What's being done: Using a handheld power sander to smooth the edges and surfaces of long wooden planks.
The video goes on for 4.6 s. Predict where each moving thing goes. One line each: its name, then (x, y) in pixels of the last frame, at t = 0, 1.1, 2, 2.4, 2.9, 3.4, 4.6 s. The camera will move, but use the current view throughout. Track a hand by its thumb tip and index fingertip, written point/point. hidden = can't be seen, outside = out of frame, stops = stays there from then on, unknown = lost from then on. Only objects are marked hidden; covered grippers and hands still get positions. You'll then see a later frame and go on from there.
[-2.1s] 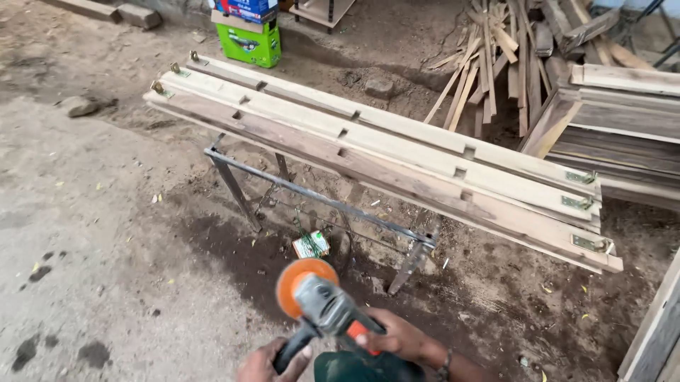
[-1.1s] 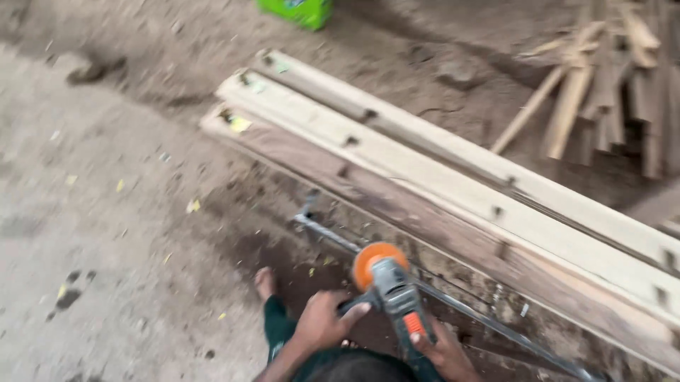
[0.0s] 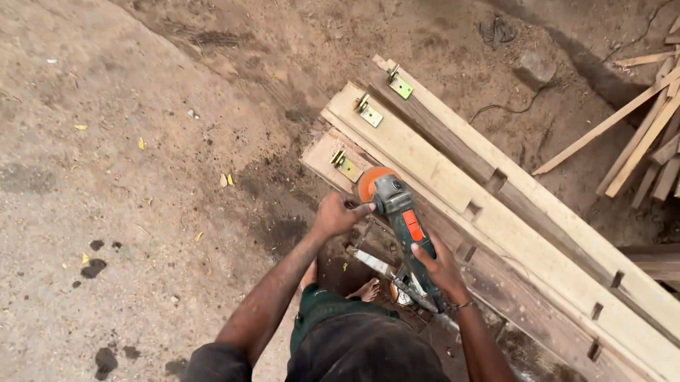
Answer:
angle grinder sander with orange disc: (403, 211) (416, 199) (360, 167) (346, 160) (381, 196) (418, 231) (301, 177)
left hand: (372, 211)/(363, 216) (385, 190)/(378, 191) (326, 160)/(319, 160) (314, 154)/(309, 157) (349, 188)/(343, 189) (388, 219)/(381, 216) (267, 176)/(264, 176)
right hand: (414, 249)/(422, 227) (420, 237)/(435, 220) (372, 202)/(383, 185) (361, 197)/(371, 179) (393, 238)/(404, 218) (428, 275)/(439, 259) (315, 213)/(330, 195)

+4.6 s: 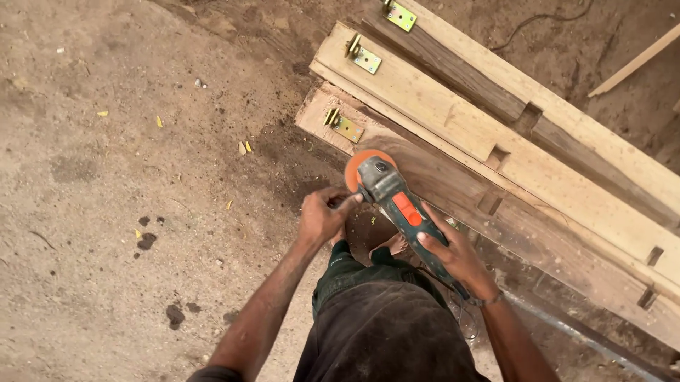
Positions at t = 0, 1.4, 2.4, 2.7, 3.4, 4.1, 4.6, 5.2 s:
angle grinder sander with orange disc: (394, 194) (494, 264) (453, 248) (495, 288) (394, 206) (462, 248) (527, 302) (496, 283)
left hand: (358, 201)/(351, 197) (463, 250)/(451, 238) (420, 242)/(411, 236) (465, 274)/(455, 263) (360, 205)/(355, 198) (432, 240)/(421, 232) (502, 292)/(488, 282) (471, 279)/(462, 268)
right hand: (420, 237)/(426, 205) (500, 312)/(510, 288) (471, 297)/(480, 269) (504, 342)/(514, 317) (411, 253)/(421, 224) (475, 300)/(485, 272) (536, 354)/(541, 327) (511, 334)/(515, 303)

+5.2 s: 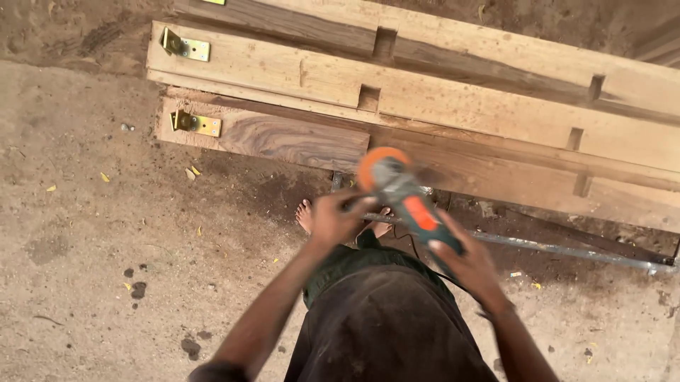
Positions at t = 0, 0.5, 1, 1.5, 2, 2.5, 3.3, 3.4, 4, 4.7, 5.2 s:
angle grinder sander with orange disc: (406, 197) (442, 182) (465, 191) (575, 223) (615, 242) (423, 186) (560, 242) (572, 247) (627, 262) (460, 193) (578, 230)
left hand: (373, 202)/(367, 195) (403, 184)/(394, 178) (430, 196)/(423, 188) (547, 220)/(529, 212) (584, 232)/(565, 222) (393, 193)/(384, 186) (530, 237)/(515, 229) (544, 241)/(527, 234) (598, 253)/(579, 244) (429, 199)/(419, 190) (549, 229)/(533, 221)
right hand: (434, 245)/(443, 212) (466, 229)/(475, 197) (494, 237)/(500, 205) (593, 274)/(595, 245) (624, 295)/(627, 268) (454, 232)/(458, 201) (580, 291)/(586, 266) (593, 296)/(598, 271) (643, 317)/(644, 291) (502, 238)/(493, 206) (605, 280)/(607, 253)

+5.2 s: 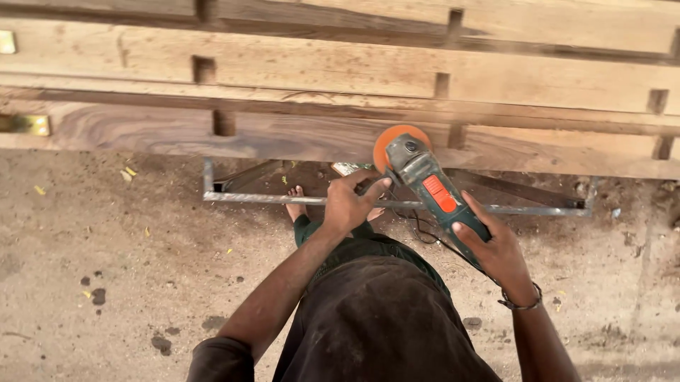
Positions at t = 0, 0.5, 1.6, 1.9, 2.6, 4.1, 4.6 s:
angle grinder sander with orange disc: (426, 177) (496, 198) (378, 157) (434, 164) (487, 151) (502, 147) (590, 151)
left hand: (388, 182)/(381, 176) (454, 197)/(443, 188) (337, 163)/(334, 156) (393, 171)/(384, 167) (446, 163)/(434, 160) (467, 157)/(454, 152) (553, 156)/(536, 151)
right hand: (457, 226)/(468, 195) (513, 250)/(525, 222) (407, 206)/(420, 172) (465, 214)/(477, 183) (524, 192)/(524, 158) (539, 195)/(542, 161) (618, 205)/(622, 173)

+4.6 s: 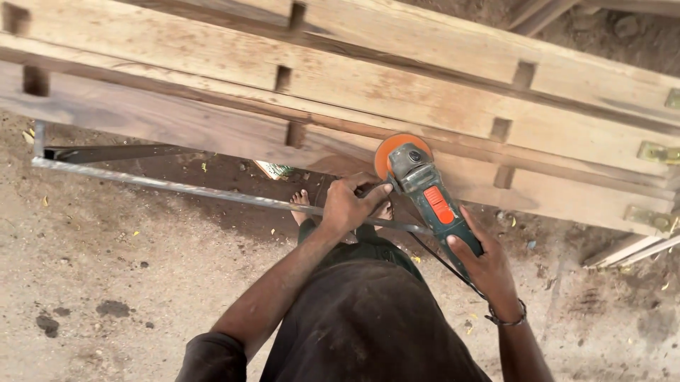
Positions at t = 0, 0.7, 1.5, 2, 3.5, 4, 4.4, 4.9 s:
angle grinder sander with orange disc: (428, 187) (508, 201) (350, 179) (454, 210) (420, 216) (529, 237) (586, 244) (489, 190)
left hand: (388, 189)/(381, 183) (473, 195)/(463, 185) (310, 189)/(303, 182) (415, 208)/(406, 199) (382, 215)/(375, 208) (497, 230)/(483, 220) (554, 231)/(537, 221) (467, 186)/(455, 180)
right hand: (450, 240)/(464, 209) (523, 253)/(530, 229) (380, 229)/(391, 195) (476, 262)/(489, 236) (440, 268)/(456, 238) (540, 292)/(553, 269) (590, 295)/(596, 273) (506, 239)/(517, 213)

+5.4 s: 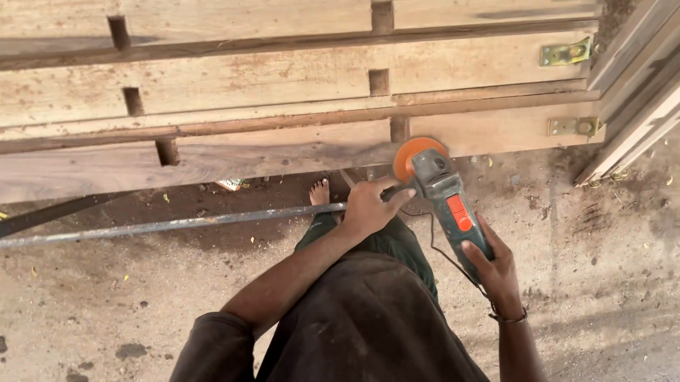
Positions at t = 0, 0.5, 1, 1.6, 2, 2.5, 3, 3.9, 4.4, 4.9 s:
angle grinder sander with orange disc: (448, 194) (466, 179) (528, 172) (496, 175) (531, 174) (534, 196) (478, 167) (547, 188) (506, 178) (439, 172)
left hand: (412, 192)/(400, 183) (435, 182)/(426, 178) (501, 172)/(486, 167) (468, 170)/(455, 165) (506, 161)/(489, 153) (512, 181)/(497, 172) (451, 161)/(438, 153) (521, 176)/(500, 163) (479, 169)/(460, 157) (412, 175)/(399, 170)
right hand: (466, 242)/(480, 216) (489, 229)/(500, 201) (548, 223)/(556, 195) (520, 229)/(529, 198) (536, 228)/(542, 204) (533, 248)/(537, 224) (490, 222)/(492, 194) (546, 239)/(552, 216) (515, 228)/(516, 201) (463, 222)/(465, 191)

